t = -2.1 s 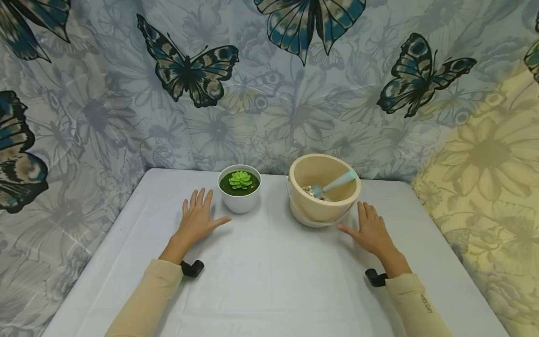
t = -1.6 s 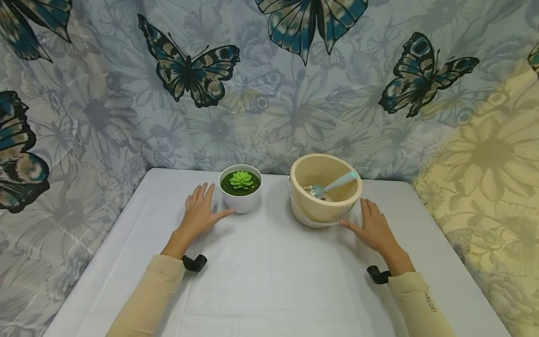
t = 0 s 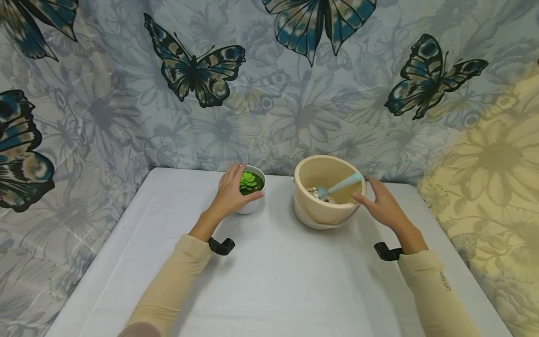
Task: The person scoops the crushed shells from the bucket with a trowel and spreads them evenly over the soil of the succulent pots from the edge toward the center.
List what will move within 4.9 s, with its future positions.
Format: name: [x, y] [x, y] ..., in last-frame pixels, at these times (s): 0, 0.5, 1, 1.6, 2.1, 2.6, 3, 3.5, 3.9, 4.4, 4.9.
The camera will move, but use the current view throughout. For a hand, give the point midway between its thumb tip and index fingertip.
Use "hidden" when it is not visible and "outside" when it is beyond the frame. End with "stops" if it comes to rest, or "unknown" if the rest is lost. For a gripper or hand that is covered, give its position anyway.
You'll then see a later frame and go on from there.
light blue trowel: [336, 187] [336, 187] [336, 187] [336, 187] [334, 184] [331, 182] [329, 181] [332, 179] [324, 177] stops
left hand: [261, 176] [278, 177] [294, 179] [310, 181] stops

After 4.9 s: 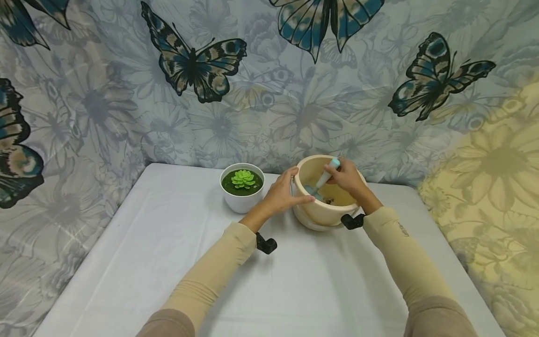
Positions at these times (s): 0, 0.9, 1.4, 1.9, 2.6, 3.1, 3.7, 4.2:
light blue trowel: [323, 180] [327, 182] [333, 180] [336, 178] [348, 174] [350, 173] [350, 171] [349, 167]
scoopful of crushed shells: hidden hidden [312, 190] [313, 187] [321, 179] [323, 178] [323, 176] [322, 172]
right hand: [334, 166] [337, 168] [349, 164] [359, 162] [378, 159] [380, 159] [383, 157] [383, 153]

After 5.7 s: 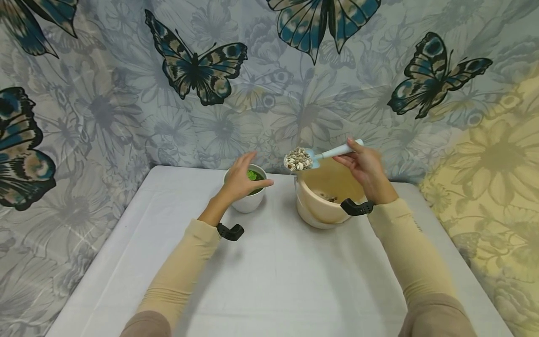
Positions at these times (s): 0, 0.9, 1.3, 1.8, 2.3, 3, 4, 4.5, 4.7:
light blue trowel: [324, 154] [299, 155] [290, 156] [280, 159] [275, 161] [269, 163] stops
scoopful of crushed shells: [297, 159] [274, 160] [265, 161] [256, 164] [251, 167] [249, 171] [247, 177] stops
left hand: [271, 166] [254, 167] [249, 170] [244, 174] unknown
right hand: [356, 139] [328, 140] [318, 142] [308, 144] [303, 147] [295, 146] [286, 142] stops

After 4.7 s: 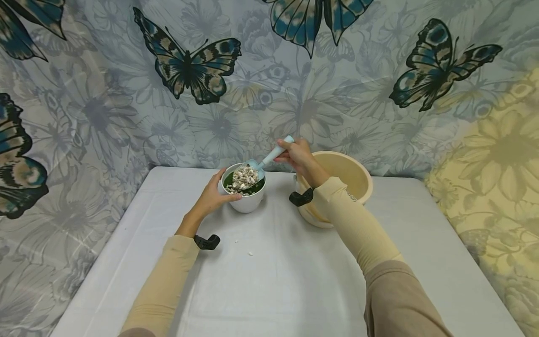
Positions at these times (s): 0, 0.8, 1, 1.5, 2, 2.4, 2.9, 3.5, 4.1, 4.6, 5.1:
light blue trowel: [265, 161] [263, 162] [261, 162] [257, 163] [256, 163] [254, 164] [256, 162] [257, 162] [255, 162] stops
scoopful of crushed shells: [244, 178] [241, 177] [240, 177] [235, 178] [235, 179] [233, 179] [233, 177] stops
right hand: [284, 141] [282, 146] [279, 146] [276, 148] [272, 147] [272, 148] [276, 146] [278, 147] [273, 147] stops

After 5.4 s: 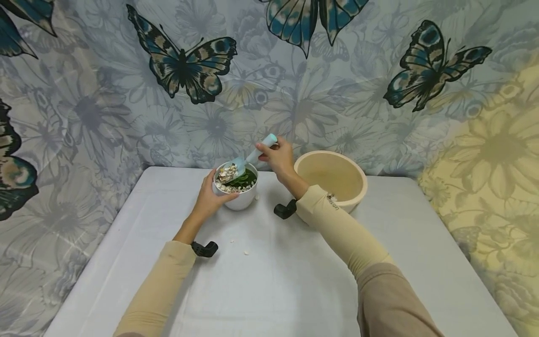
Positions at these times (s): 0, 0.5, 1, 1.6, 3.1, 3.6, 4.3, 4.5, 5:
scoopful of crushed shells: [227, 173] [224, 175] [224, 175] [223, 174] [221, 175] [219, 179] stops
right hand: [266, 143] [265, 143] [267, 144] [267, 143] [264, 142] [262, 144] [255, 142] [254, 143] [252, 145]

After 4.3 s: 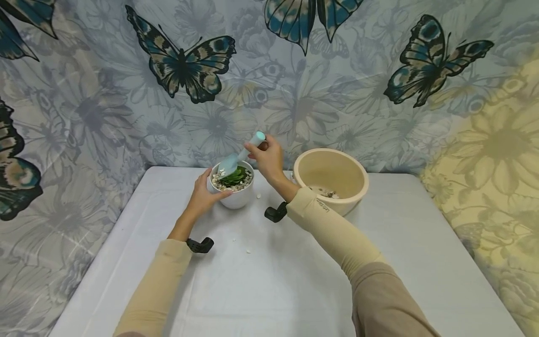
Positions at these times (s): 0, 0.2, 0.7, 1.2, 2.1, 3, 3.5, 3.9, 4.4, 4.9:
light blue trowel: [241, 156] [240, 157] [238, 158] [239, 157] [237, 159] [251, 160] [258, 159] [264, 158] [268, 156] [272, 155]
right hand: [255, 141] [254, 142] [252, 144] [255, 141] [253, 142] [274, 142] [282, 140] [288, 140] [293, 137] [299, 136]

